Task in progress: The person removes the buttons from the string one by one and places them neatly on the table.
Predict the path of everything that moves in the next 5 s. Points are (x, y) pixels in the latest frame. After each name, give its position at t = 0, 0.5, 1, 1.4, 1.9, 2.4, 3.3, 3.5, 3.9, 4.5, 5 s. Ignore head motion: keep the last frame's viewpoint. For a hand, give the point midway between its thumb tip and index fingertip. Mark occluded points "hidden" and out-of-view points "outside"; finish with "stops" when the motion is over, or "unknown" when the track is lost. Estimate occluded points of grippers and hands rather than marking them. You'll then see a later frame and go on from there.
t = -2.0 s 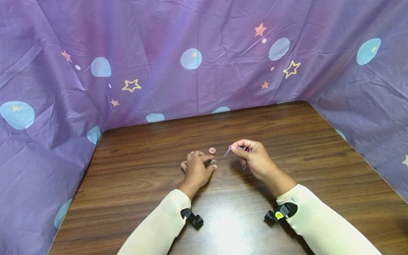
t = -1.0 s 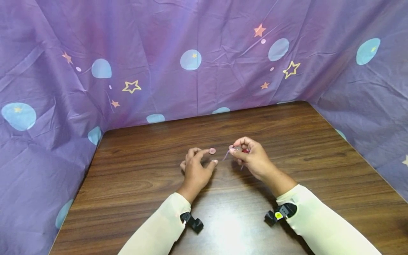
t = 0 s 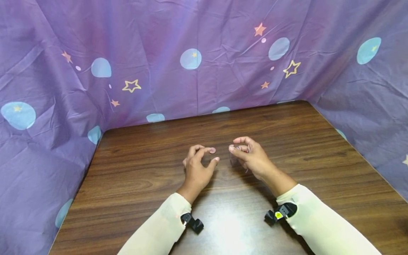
gray translucent button: (236, 147) (234, 147) (232, 147) (228, 151) (225, 153) (224, 155) (223, 155) (223, 156) (222, 156) (220, 154) (218, 153)
right hand: (236, 145) (235, 146) (237, 147) (233, 151) (232, 152) (230, 154) (231, 154) (231, 154) (231, 155) (234, 152) (237, 147)

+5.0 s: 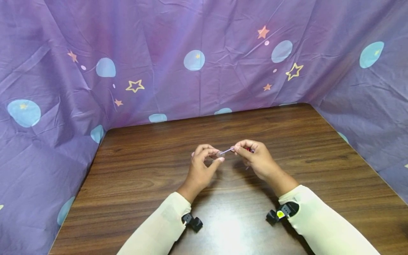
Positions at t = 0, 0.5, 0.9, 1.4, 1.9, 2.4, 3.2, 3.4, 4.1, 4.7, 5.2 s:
purple string with threaded buttons: (243, 149) (247, 146) (253, 145) (254, 142) (254, 143) (254, 142) (254, 142) (254, 142) (254, 142) (254, 142) (259, 148)
gray translucent button: (220, 154) (219, 154) (220, 154) (224, 154) (227, 157) (229, 160) (231, 161) (232, 162) (235, 162) stops
left hand: (227, 155) (226, 155) (226, 154) (231, 155) (233, 157) (235, 160) (238, 161) (238, 160) (241, 161) stops
right hand: (239, 149) (244, 146) (250, 144) (257, 140) stops

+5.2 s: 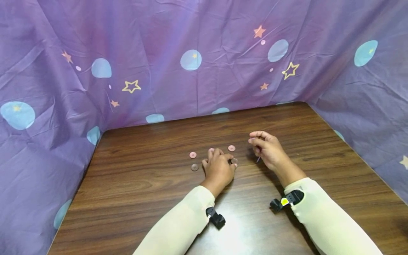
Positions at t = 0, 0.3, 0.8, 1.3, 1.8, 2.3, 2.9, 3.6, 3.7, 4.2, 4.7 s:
purple string with threaded buttons: (256, 147) (259, 140) (260, 141) (258, 141) (257, 141) (253, 140) (255, 140) (245, 147) (243, 148) (235, 156) (224, 167)
magenta button: hidden (260, 138) (258, 138) (254, 137) (252, 138) (251, 136) (249, 137) (236, 146) (233, 148) (224, 157) (213, 170)
magenta button: hidden hidden hidden hidden hidden hidden (256, 139) (245, 147) (243, 148) (234, 155) (223, 167)
left hand: (240, 159) (241, 159) (241, 159) (241, 159) (240, 160) (239, 158) (229, 161) (222, 167) (222, 167) (216, 169) (214, 172)
right hand: (255, 138) (258, 139) (255, 137) (253, 136) (253, 138) (252, 135) (250, 137) (239, 144) (237, 146) (230, 156) (220, 169)

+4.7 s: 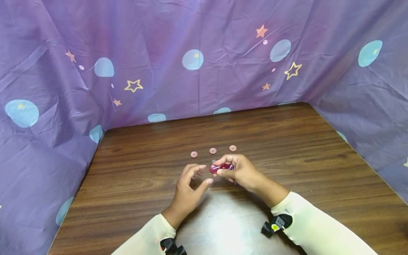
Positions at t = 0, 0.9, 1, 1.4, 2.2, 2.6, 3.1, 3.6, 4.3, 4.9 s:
magenta button: (214, 169) (208, 175) (208, 175) (206, 174) (205, 174) (202, 174) (200, 173) (195, 172) (194, 174) (194, 176)
left hand: (215, 172) (216, 174) (216, 175) (215, 175) (214, 174) (210, 174) (207, 172) (203, 171) (201, 174) (201, 175)
right hand: (221, 169) (216, 174) (216, 174) (216, 173) (218, 174) (219, 173) (218, 176) (221, 172) (223, 169) (225, 169)

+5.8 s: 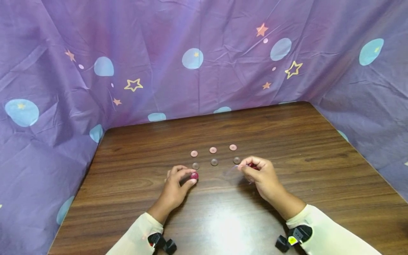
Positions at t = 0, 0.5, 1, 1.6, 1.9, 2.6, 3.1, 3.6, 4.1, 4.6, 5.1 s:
purple string with threaded buttons: (249, 166) (254, 162) (255, 160) (257, 160) (257, 161) (260, 162) (258, 163) (260, 164) (260, 162) (259, 164) (256, 165)
magenta button: (252, 165) (257, 162) (258, 160) (260, 160) (257, 158) (257, 159) (253, 158) (250, 159) (252, 158) (250, 159) (245, 161)
left hand: (201, 176) (203, 177) (205, 178) (205, 179) (205, 179) (205, 179) (204, 178) (204, 178) (202, 174) (200, 168) (208, 169)
right hand: (246, 167) (252, 164) (253, 160) (253, 157) (254, 157) (253, 157) (252, 159) (249, 158) (253, 158) (252, 160) (248, 161)

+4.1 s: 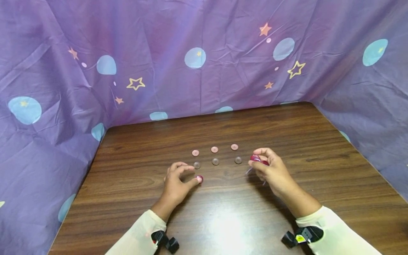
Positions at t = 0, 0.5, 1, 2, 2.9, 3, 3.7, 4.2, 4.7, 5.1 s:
purple string with threaded buttons: (262, 162) (261, 163) (257, 165) (254, 167) (252, 168) (252, 168) (253, 166) (253, 165) (251, 165) (249, 164)
magenta button: (254, 158) (252, 159) (247, 160) (243, 164) (240, 167) (240, 167) (239, 165) (238, 165) (235, 165) (230, 165)
left hand: (203, 174) (202, 167) (209, 168) (225, 167) (243, 165) (244, 164) (245, 165) (244, 165) (241, 164) (237, 165)
right hand: (255, 158) (254, 160) (250, 161) (248, 165) (245, 167) (245, 167) (246, 166) (247, 165) stops

